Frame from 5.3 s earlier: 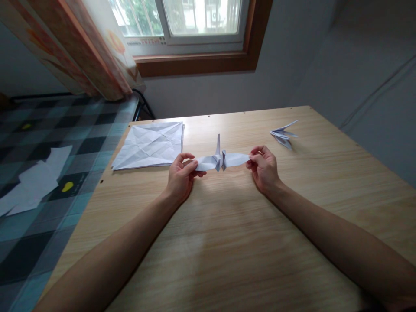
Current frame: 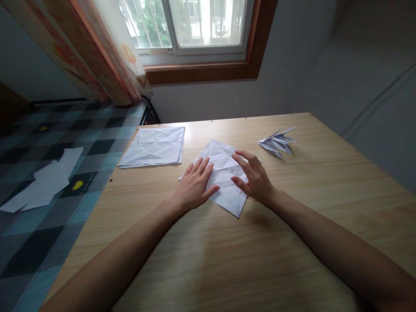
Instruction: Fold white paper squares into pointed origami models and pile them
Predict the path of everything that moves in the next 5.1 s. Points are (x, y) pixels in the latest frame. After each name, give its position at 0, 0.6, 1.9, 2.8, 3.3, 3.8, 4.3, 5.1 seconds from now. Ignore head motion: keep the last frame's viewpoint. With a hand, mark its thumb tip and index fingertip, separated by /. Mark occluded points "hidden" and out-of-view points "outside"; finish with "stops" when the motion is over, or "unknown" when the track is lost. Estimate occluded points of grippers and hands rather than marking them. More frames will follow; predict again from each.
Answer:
creased white paper square: (220, 176) (222, 178) (227, 173) (226, 165) (230, 167) (231, 174) (223, 175) (225, 173)
left hand: (219, 186)/(215, 166) (224, 199)/(214, 169) (211, 205)/(218, 180) (200, 173)/(200, 170) (210, 182)/(212, 165) (211, 186)/(214, 167) (210, 185)/(207, 164) (212, 186)/(217, 175)
right hand: (231, 178)/(230, 156) (226, 188)/(226, 164) (244, 209)/(237, 174) (252, 171)/(244, 165) (247, 171)/(255, 145) (201, 187)/(203, 160) (227, 185)/(229, 162) (244, 191)/(240, 188)

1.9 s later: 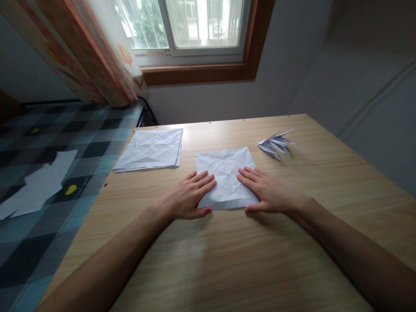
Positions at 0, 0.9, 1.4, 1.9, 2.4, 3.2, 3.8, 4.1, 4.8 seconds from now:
creased white paper square: (226, 178) (225, 169) (229, 171) (230, 178) (222, 179) (225, 178) (219, 178) (217, 176) (212, 175)
left hand: (210, 210)/(217, 184) (198, 178)/(198, 174) (209, 186)/(211, 168) (210, 190)/(213, 170) (209, 189)/(205, 168) (211, 190)/(216, 179) (219, 195)/(217, 196) (216, 188)/(221, 180) (221, 196)/(227, 187)
right hand: (244, 214)/(236, 177) (251, 175)/(243, 168) (246, 175)/(254, 149) (199, 192)/(201, 164) (226, 189)/(228, 165) (243, 196)/(240, 192) (232, 202)/(227, 190) (240, 185)/(235, 176) (220, 215)/(221, 179)

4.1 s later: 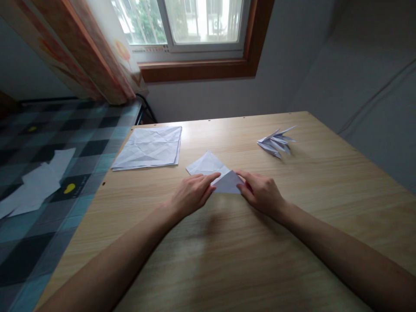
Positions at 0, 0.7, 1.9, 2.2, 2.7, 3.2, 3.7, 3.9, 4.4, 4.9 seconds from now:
creased white paper square: (216, 175) (211, 174) (215, 175) (214, 165) (217, 184) (223, 187) (222, 178) (222, 177) (218, 178) (219, 180)
left hand: (215, 187)/(220, 179) (220, 195)/(226, 186) (215, 188)/(219, 185) (204, 167)/(203, 168) (210, 171)/(200, 162) (219, 199)/(222, 188) (220, 190)/(214, 196) (218, 187)/(212, 193) (221, 196)/(227, 179) (224, 203)/(225, 178)
right hand: (240, 184)/(234, 174) (219, 214)/(220, 178) (242, 200)/(230, 201) (242, 201)/(228, 209) (233, 204)/(222, 201) (237, 200)/(230, 198) (236, 185)/(239, 187) (237, 182)/(238, 173) (239, 191)/(227, 184) (247, 187)/(242, 189)

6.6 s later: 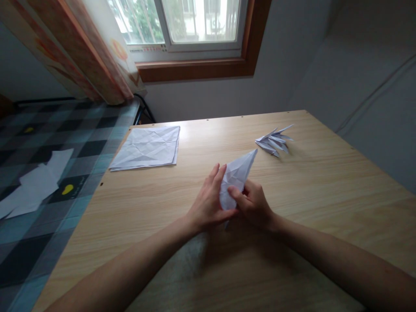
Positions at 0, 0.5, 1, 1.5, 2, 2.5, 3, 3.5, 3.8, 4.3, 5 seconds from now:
creased white paper square: (234, 180) (228, 179) (230, 180) (242, 184) (236, 186) (227, 186) (228, 190) (228, 192) (229, 193) (223, 196) (229, 188)
left hand: (238, 212)/(226, 165) (237, 210)/(223, 162) (237, 209)/(223, 162) (239, 219)/(234, 172) (227, 197)/(230, 171) (213, 184)/(220, 173) (210, 184)/(224, 174) (211, 193)/(225, 186) (220, 200)/(225, 187) (217, 196)/(223, 183) (216, 199)/(223, 177)
right hand: (229, 188)/(234, 196) (230, 187)/(229, 193) (232, 188)/(231, 193) (233, 184)/(245, 162) (241, 183)/(235, 170) (238, 181)/(232, 169) (241, 184)/(228, 172) (239, 199)/(231, 185) (235, 192)/(232, 185) (209, 211)/(212, 166) (201, 203)/(209, 165)

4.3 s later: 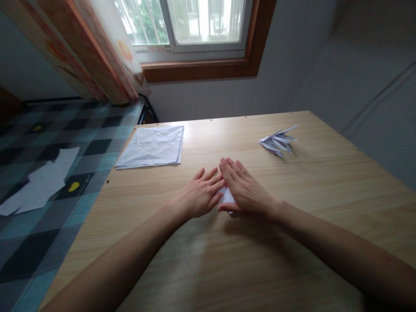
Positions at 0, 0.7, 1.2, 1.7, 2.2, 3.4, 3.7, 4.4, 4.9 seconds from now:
creased white paper square: (228, 194) (234, 187) (230, 189) (234, 188) (241, 185) (238, 185) (235, 182) (231, 182) (230, 183)
left hand: (222, 195)/(228, 182) (221, 197)/(227, 176) (222, 196)/(222, 174) (222, 195)/(222, 175) (226, 200)/(223, 195) (231, 213)/(228, 177) (232, 205)/(228, 182) (222, 187)/(218, 189) (222, 186)/(216, 189)
right hand: (214, 209)/(217, 164) (207, 201)/(214, 164) (223, 198)/(229, 167) (237, 193)/(239, 168) (251, 173)/(249, 165) (245, 204)/(242, 169) (246, 187)/(241, 178) (245, 190)/(244, 187) (242, 188)/(244, 190)

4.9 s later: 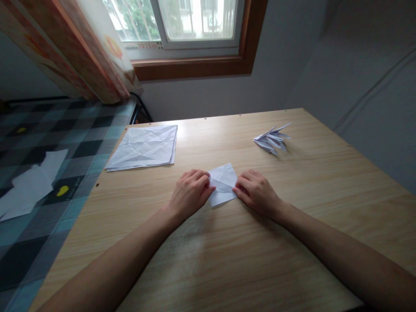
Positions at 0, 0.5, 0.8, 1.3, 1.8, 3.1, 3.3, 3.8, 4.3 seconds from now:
creased white paper square: (222, 184) (222, 182) (224, 183) (225, 185) (228, 189) (226, 194) (226, 194) (227, 196) (222, 192)
left hand: (214, 187)/(208, 190) (216, 191)/(220, 189) (216, 191)/(219, 189) (214, 187)/(213, 188) (218, 196)/(224, 184) (220, 201)/(224, 187) (220, 201)/(223, 187) (221, 203)/(223, 184) (207, 188)/(217, 170)
right hand: (234, 188)/(237, 191) (229, 197)/(221, 195) (239, 194)/(236, 200) (238, 204)/(245, 214) (223, 223)/(215, 223) (228, 201)/(223, 202) (232, 197)/(227, 199) (239, 198)/(229, 192) (240, 204)/(238, 208)

